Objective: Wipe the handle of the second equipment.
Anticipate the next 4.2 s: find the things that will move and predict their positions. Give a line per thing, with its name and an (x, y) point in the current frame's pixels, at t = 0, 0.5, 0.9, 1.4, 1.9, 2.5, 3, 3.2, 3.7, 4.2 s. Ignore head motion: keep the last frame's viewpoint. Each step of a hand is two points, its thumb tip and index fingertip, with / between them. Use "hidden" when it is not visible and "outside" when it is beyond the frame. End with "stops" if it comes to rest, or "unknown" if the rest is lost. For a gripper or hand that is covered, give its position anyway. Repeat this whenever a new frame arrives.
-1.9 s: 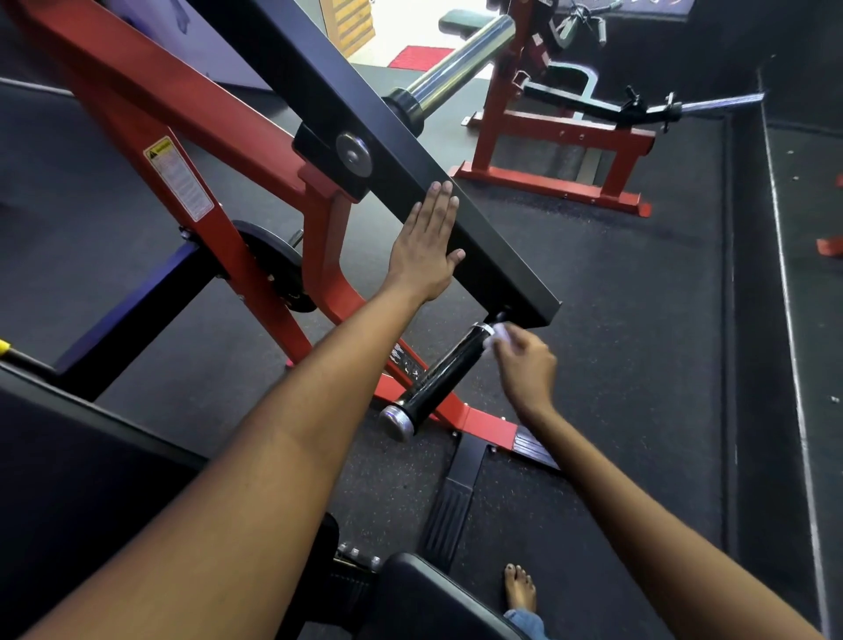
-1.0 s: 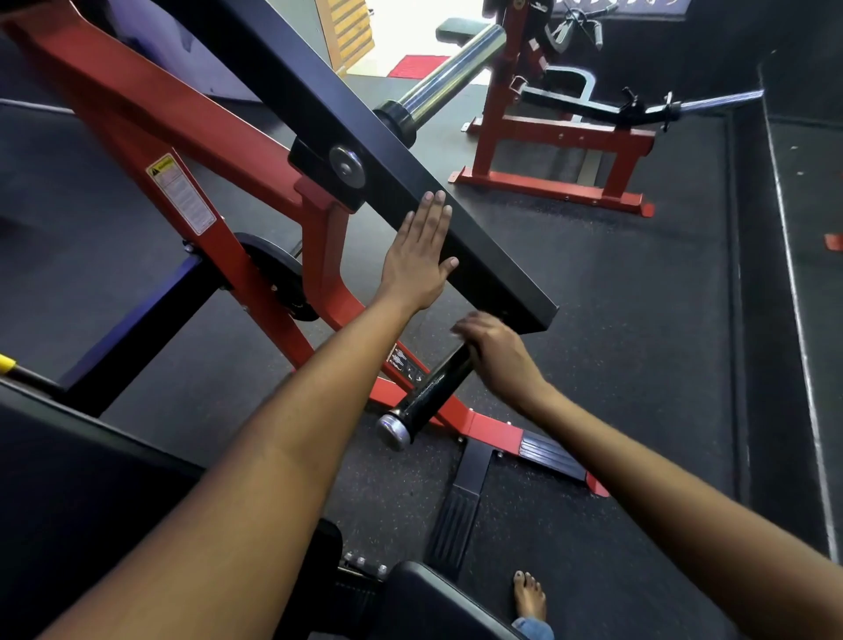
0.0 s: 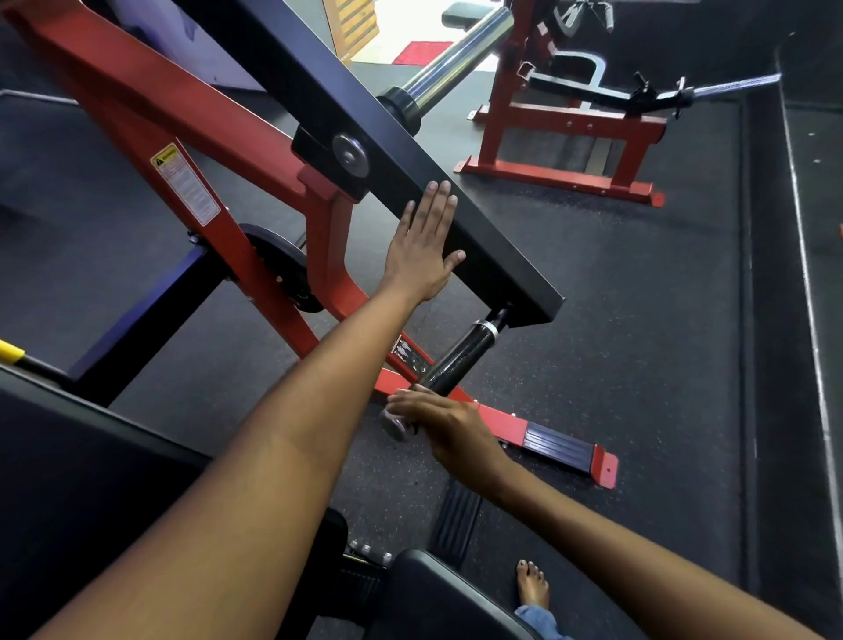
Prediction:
white cleaning wipe: (406, 425) (477, 370) (435, 431) (542, 301) (528, 294) (520, 290) (519, 310) (529, 311) (556, 322) (549, 297)
left hand: (462, 245)/(445, 190) (464, 247)/(446, 192) (459, 239)/(445, 187) (525, 308)/(520, 295) (518, 277)/(520, 289) (509, 264)/(518, 266) (524, 284)/(529, 306) (531, 321)/(526, 317) (549, 323)/(548, 320) (546, 287)/(539, 300)
right hand: (426, 421)/(398, 413) (475, 369)/(470, 359) (440, 441)/(425, 428) (546, 281)/(542, 291) (530, 249)/(523, 284) (533, 292)/(523, 291) (543, 281)/(535, 282) (571, 256)/(557, 260) (535, 253)/(537, 266) (576, 253)/(553, 283)

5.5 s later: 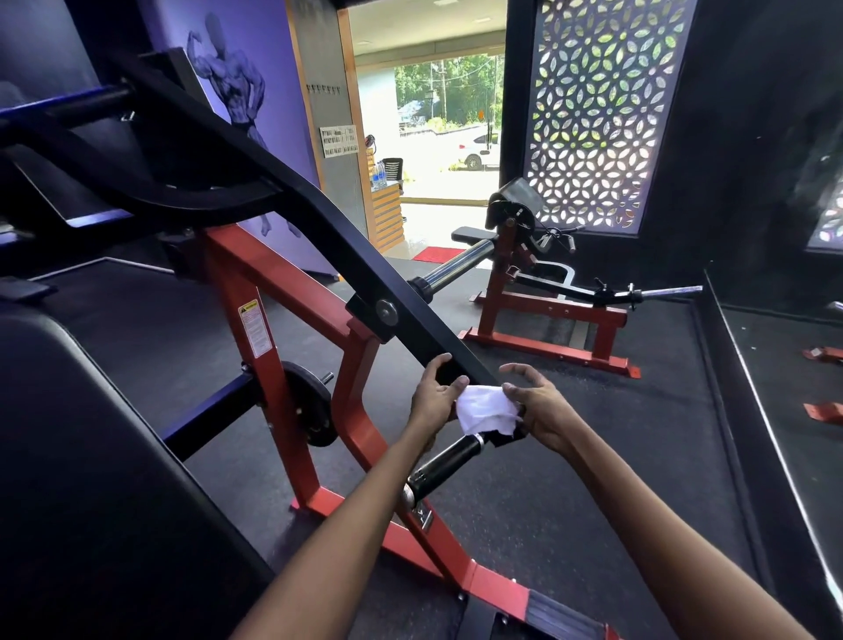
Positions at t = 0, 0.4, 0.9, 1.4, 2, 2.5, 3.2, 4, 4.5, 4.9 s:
white cleaning wipe: (486, 410) (486, 408) (482, 391) (483, 400) (486, 406) (478, 394) (462, 432) (450, 420) (403, 471) (459, 430)
left hand: (466, 381)/(456, 362) (466, 404)/(459, 399) (470, 395)/(470, 385) (468, 400)/(459, 376) (484, 410)/(460, 379) (468, 398)/(465, 393) (458, 343)/(454, 317) (443, 353)/(444, 327) stops
right hand: (502, 388)/(498, 375) (498, 396)/(497, 393) (502, 402)/(493, 389) (487, 401)/(488, 380) (485, 410)/(484, 389) (469, 401)/(475, 397) (472, 438)/(463, 428) (458, 423)/(447, 425) (401, 459)/(406, 477) (462, 431)/(450, 431)

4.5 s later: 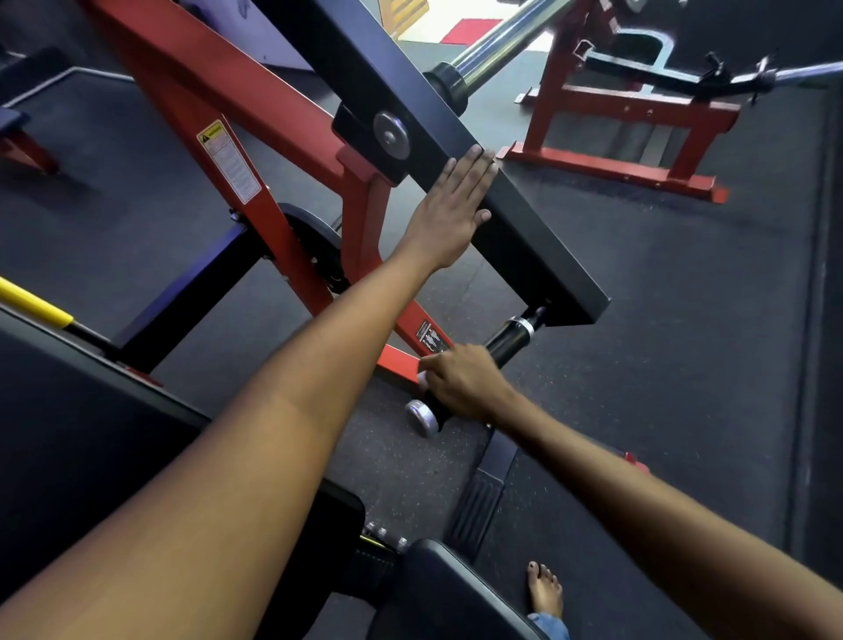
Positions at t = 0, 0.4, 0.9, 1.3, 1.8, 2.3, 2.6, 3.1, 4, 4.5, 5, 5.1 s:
white cleaning wipe: (423, 379) (503, 328) (408, 406) (522, 355) (449, 429) (472, 338) (380, 414) (611, 350) outside outside outside outside
left hand: (484, 206)/(488, 159) (487, 212)/(485, 161) (488, 210)/(483, 158) (490, 213)/(483, 161) (491, 210)/(484, 157) (485, 217)/(483, 166) (487, 214)/(484, 164) (551, 301)/(545, 270) outside outside outside outside
right hand: (419, 366)/(427, 384) (507, 331)/(489, 329) (410, 404)/(393, 404) (521, 368)/(522, 352) (449, 429)/(437, 418) (471, 332)/(478, 348) (392, 386)/(392, 406) (621, 345)/(615, 352) outside outside outside outside

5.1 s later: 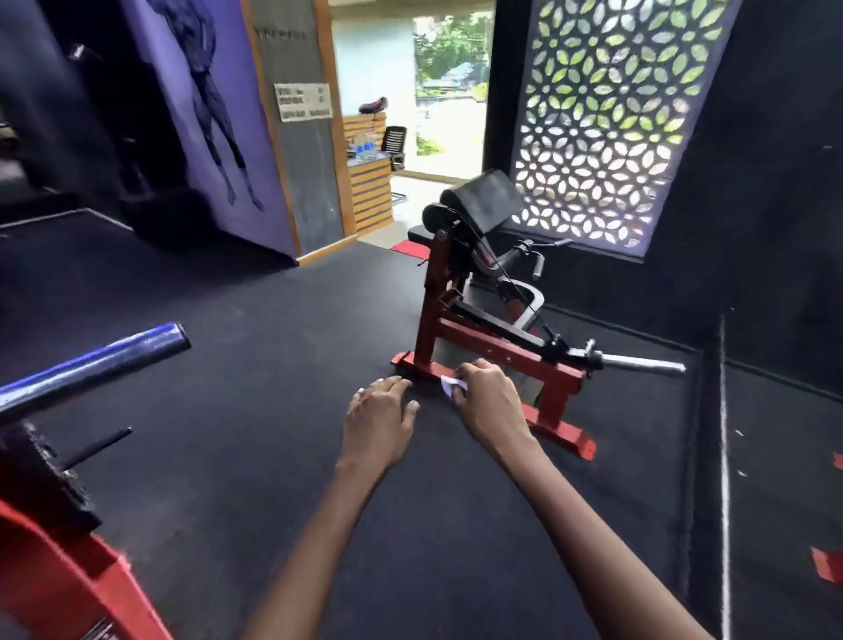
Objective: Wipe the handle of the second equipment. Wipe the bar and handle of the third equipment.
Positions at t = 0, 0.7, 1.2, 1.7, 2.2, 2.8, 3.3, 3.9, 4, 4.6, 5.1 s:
white cleaning wipe: (452, 385) (335, 240) (219, 212) (104, 210) outside outside outside hidden hidden hidden hidden
left hand: (413, 397)/(407, 375) (309, 249)/(301, 245) (199, 220)/(189, 222) (78, 217)/(66, 220) outside outside outside unknown
right hand: (453, 377)/(457, 379) (330, 234)/(334, 238) (215, 206)/(222, 212) (96, 202)/(107, 206) outside outside outside unknown

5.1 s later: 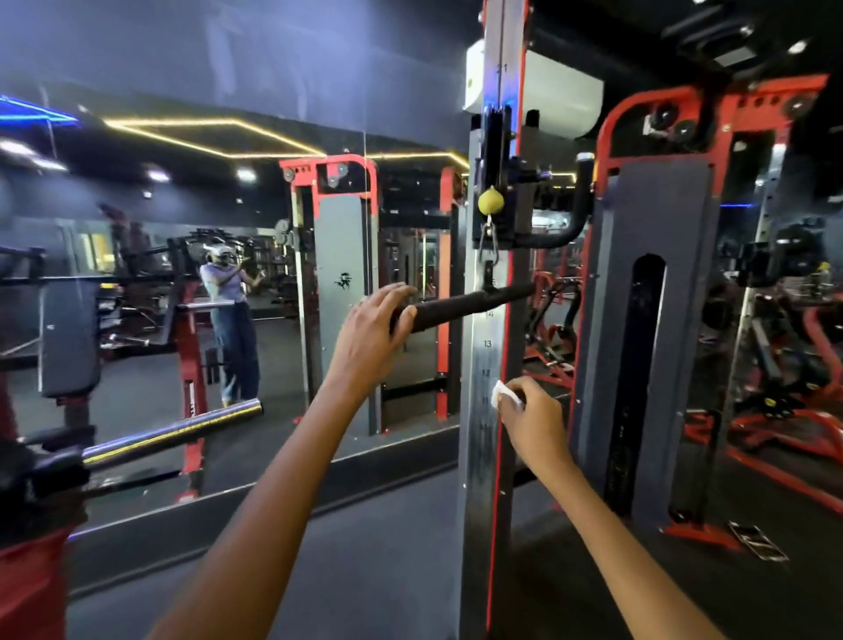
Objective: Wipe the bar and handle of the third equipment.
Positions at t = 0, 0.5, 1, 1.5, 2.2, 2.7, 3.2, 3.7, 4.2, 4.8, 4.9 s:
white cleaning wipe: (504, 395) (372, 315) (368, 319) (427, 314) (378, 325) (437, 311) (470, 302) (405, 321) (399, 322) (471, 319) (453, 311)
left hand: (406, 308)/(407, 289) (379, 341)/(375, 301) (375, 345)/(373, 307) (381, 339)/(382, 308) (379, 341)/(384, 306) (379, 324)/(384, 303) (378, 316)/(387, 300) (373, 324)/(383, 309) (369, 323)/(380, 307) (364, 315)/(376, 307) (365, 312)/(378, 308)
right hand: (504, 392)/(501, 389) (389, 326)/(381, 298) (391, 330)/(380, 310) (435, 320)/(432, 300) (395, 332)/(386, 310) (440, 315)/(435, 294) (461, 307)/(462, 292) (411, 322)/(408, 307) (415, 321)/(410, 306) (456, 324)/(464, 309) (447, 319)/(454, 307)

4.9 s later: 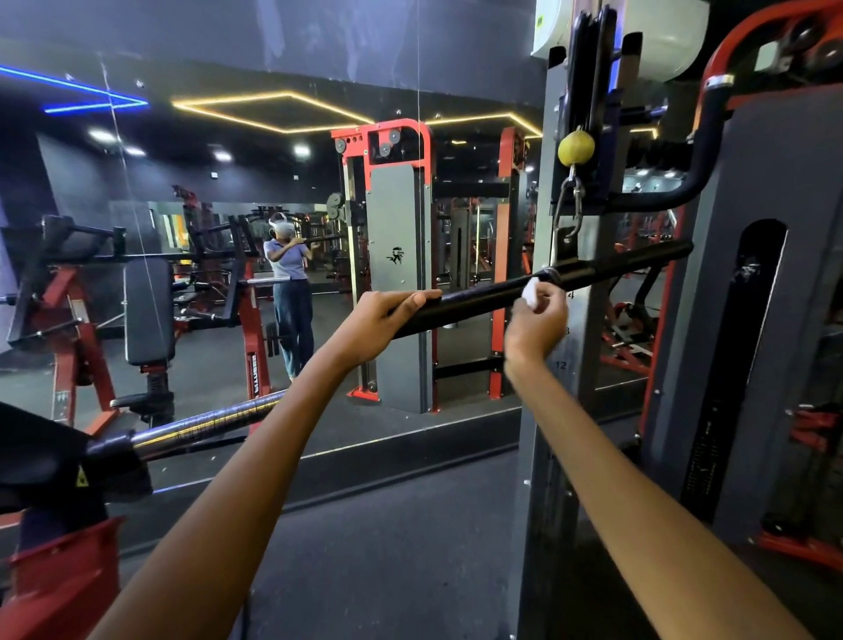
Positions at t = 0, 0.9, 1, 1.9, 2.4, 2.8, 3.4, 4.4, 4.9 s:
white cleaning wipe: (532, 293) (464, 321) (436, 326) (470, 292) hidden hidden hidden hidden (438, 312)
black straight cable bar: (565, 276) (558, 277) (560, 276) (555, 274) (550, 275) (549, 274) (542, 276) (544, 276) (537, 278)
left hand: (421, 296)/(438, 290) (412, 296)/(429, 292) (413, 299)/(429, 294) (435, 305)/(430, 285) (426, 300)/(417, 279) (423, 304)/(412, 279) (396, 305)/(382, 277) (391, 306)/(376, 279) (387, 302)/(371, 271)
right hand: (525, 303)/(533, 288) (453, 316)/(454, 320) (432, 319)/(428, 326) (478, 298)/(469, 279) (476, 301)/(450, 280) (462, 302)/(448, 277) (452, 296)/(430, 276) (440, 324)/(426, 298) (455, 311)/(451, 303)

